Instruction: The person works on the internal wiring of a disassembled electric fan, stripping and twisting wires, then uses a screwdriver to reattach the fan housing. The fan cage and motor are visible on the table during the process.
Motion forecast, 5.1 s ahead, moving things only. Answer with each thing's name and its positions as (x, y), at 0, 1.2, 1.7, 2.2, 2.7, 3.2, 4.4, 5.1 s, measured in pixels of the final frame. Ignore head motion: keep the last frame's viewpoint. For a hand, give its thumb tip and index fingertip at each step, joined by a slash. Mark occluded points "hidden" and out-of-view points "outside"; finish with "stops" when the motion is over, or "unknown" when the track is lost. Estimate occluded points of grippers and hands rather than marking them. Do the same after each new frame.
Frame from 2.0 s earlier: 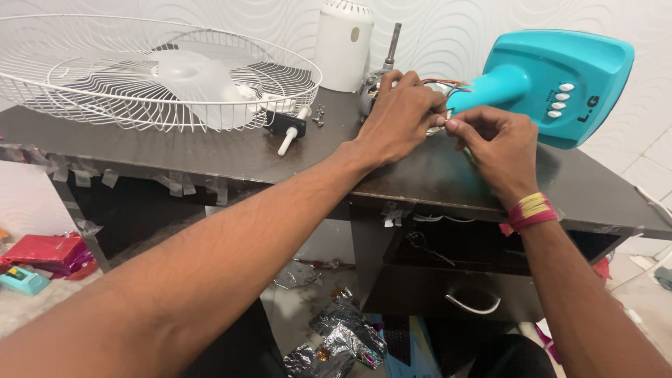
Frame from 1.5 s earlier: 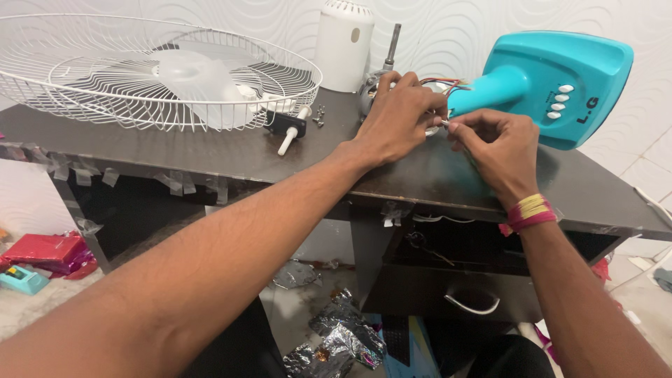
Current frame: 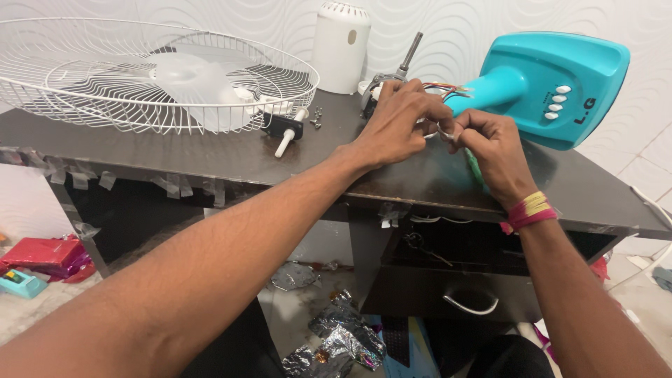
small whitish tape scrap: (446, 135) (473, 128) (467, 142) (455, 168) stops
left hand: (434, 130)/(446, 130) (414, 127)/(465, 117) (442, 117)/(443, 107) (441, 114)/(440, 107) (442, 120)/(438, 118) (444, 120)/(439, 117) stops
right hand: (459, 133)/(453, 144) (490, 127)/(481, 136) (481, 123)/(470, 141) (456, 122)/(461, 121) (452, 118)/(449, 127) (453, 118)/(453, 123) (450, 124)/(451, 126) (449, 130)/(458, 126)

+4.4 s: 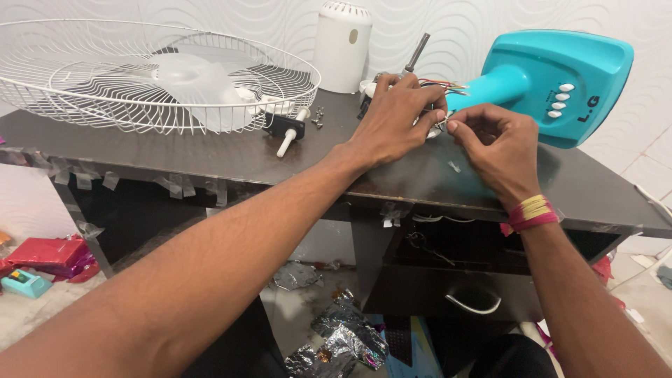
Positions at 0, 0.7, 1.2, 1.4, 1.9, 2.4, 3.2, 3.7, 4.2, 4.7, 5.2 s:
left hand: (443, 116)/(441, 106) (445, 119)/(442, 111) (446, 117)/(442, 113) (447, 118)/(445, 109) (443, 118)/(451, 97) (445, 116)/(447, 104) (443, 109)/(443, 101) (442, 114)/(441, 110) (443, 115)/(442, 112) (440, 109)/(440, 105) (451, 104)/(440, 102)
right hand: (451, 122)/(452, 124) (450, 128)/(459, 124) (452, 122)/(450, 125) (451, 128)/(453, 122) (458, 121)/(455, 121) (453, 123)/(451, 122) (454, 118)/(448, 117) (453, 126)/(449, 122) (451, 132)/(451, 125) (442, 127)/(441, 132) (438, 143)/(438, 139)

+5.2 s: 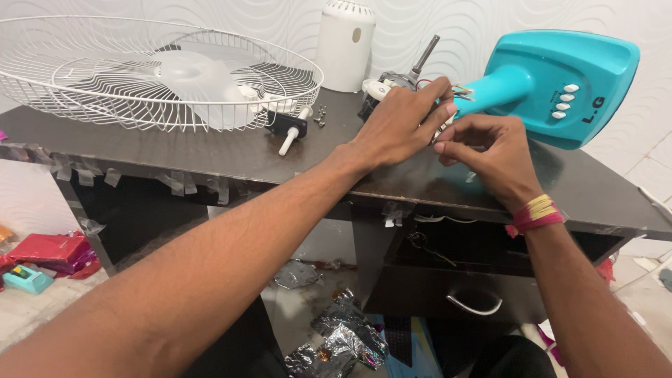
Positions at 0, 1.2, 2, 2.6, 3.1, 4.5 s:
small white insulation piece: hidden hidden hidden hidden (461, 123) (440, 165)
left hand: (454, 107)/(444, 104) (447, 120)/(451, 90) (449, 125)/(447, 112) (445, 114)/(437, 112) (457, 122)/(436, 118) (451, 105)/(448, 100)
right hand: (441, 145)/(441, 141) (459, 112)/(465, 106) (461, 116)/(466, 110) (462, 122)/(462, 116) (470, 122)/(465, 125) (451, 121)/(464, 105)

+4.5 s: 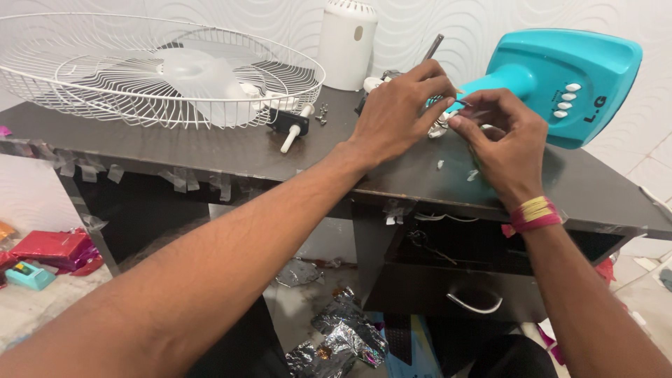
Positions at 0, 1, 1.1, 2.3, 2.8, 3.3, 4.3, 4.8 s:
bundle of thin fan wires: (454, 108) (453, 111) (453, 108) (451, 103) (454, 100) (444, 98) (454, 100) (446, 101)
left hand: (451, 104)/(448, 99) (454, 111)/(448, 104) (452, 107)/(446, 101) (451, 95)/(445, 93) (452, 99)/(447, 97) (449, 91)/(444, 88) (451, 94)/(441, 91) (440, 92)/(437, 93)
right hand: (451, 120)/(464, 104) (453, 125)/(457, 122) (459, 128)/(457, 122) (473, 174)/(448, 170) (476, 102)/(480, 79) (458, 86)/(452, 85) (469, 99)/(460, 112) (461, 101)/(446, 113)

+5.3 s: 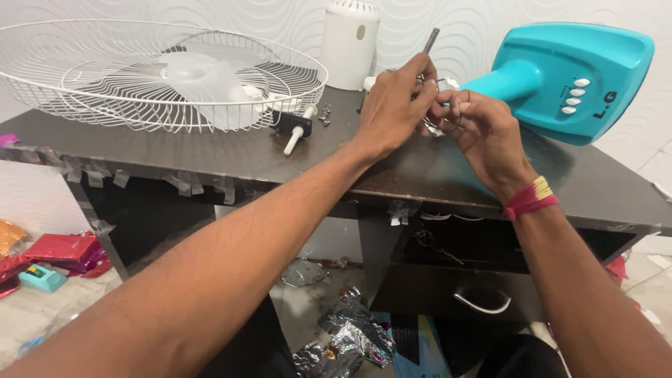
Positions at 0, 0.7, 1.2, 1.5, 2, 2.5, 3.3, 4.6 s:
metal fan motor with shaft: (380, 82) (383, 82) (382, 82) (382, 83) (415, 84) (421, 95) (391, 88) (376, 89)
left hand: (435, 82)/(434, 83) (452, 103)/(447, 99) (451, 112)/(447, 108) (469, 122)/(452, 103) (428, 82)/(436, 52) (442, 100)/(443, 81) (435, 92)/(436, 86) (453, 105)/(450, 96)
right hand: (467, 103)/(465, 120) (487, 85)/(476, 91) (473, 92)/(459, 95) (505, 75)/(464, 80) (559, 71)/(485, 79) (545, 72)/(537, 82) (472, 99)/(454, 93) (462, 94)/(465, 93)

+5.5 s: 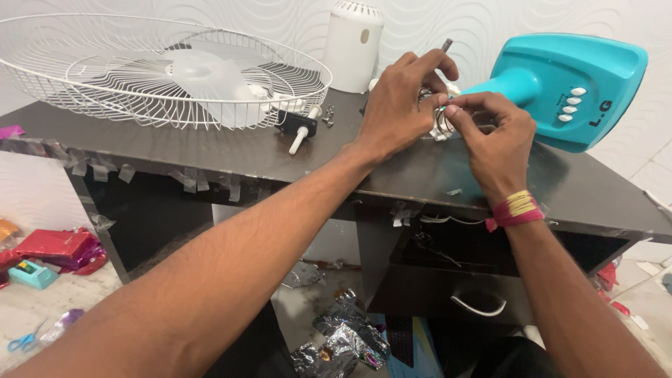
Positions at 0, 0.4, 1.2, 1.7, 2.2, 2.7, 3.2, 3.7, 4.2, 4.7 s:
metal fan motor with shaft: (378, 89) (375, 93) (382, 95) (414, 93) (414, 90) (412, 93) (388, 88) (386, 88) (385, 88) (382, 93)
bundle of thin fan wires: (444, 110) (447, 109) (457, 115) (452, 99) (457, 103) (455, 108) (455, 107) (454, 105) (454, 107) (452, 112)
left hand: (443, 98)/(450, 75) (442, 98)/(450, 79) (451, 110)/(457, 103) (420, 72)/(434, 71) (455, 95)/(436, 94) (449, 100)/(445, 91) (449, 104)/(452, 94) (445, 107)/(450, 81) (456, 110)/(448, 102) (449, 109)/(448, 103)
right hand: (451, 108)/(453, 105) (463, 113)/(457, 117) (480, 120)/(479, 129) (507, 114)/(502, 126) (484, 104)/(474, 117) (460, 110)/(468, 101) (474, 100)/(467, 102) (480, 97)/(473, 100) (467, 103)/(464, 101) (466, 106)/(458, 113)

